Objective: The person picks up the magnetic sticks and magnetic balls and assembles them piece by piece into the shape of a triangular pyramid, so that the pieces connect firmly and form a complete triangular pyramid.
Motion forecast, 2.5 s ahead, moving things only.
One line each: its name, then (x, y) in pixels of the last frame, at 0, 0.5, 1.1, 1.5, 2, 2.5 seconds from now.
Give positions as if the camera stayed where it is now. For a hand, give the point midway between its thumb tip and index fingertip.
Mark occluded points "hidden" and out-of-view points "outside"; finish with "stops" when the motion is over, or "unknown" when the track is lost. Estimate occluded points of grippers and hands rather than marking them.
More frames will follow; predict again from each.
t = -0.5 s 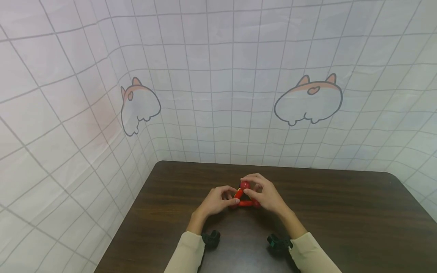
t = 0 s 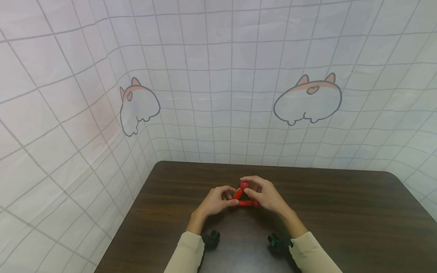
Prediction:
right hand: (242, 184) (242, 184) (249, 189) (254, 196) stops

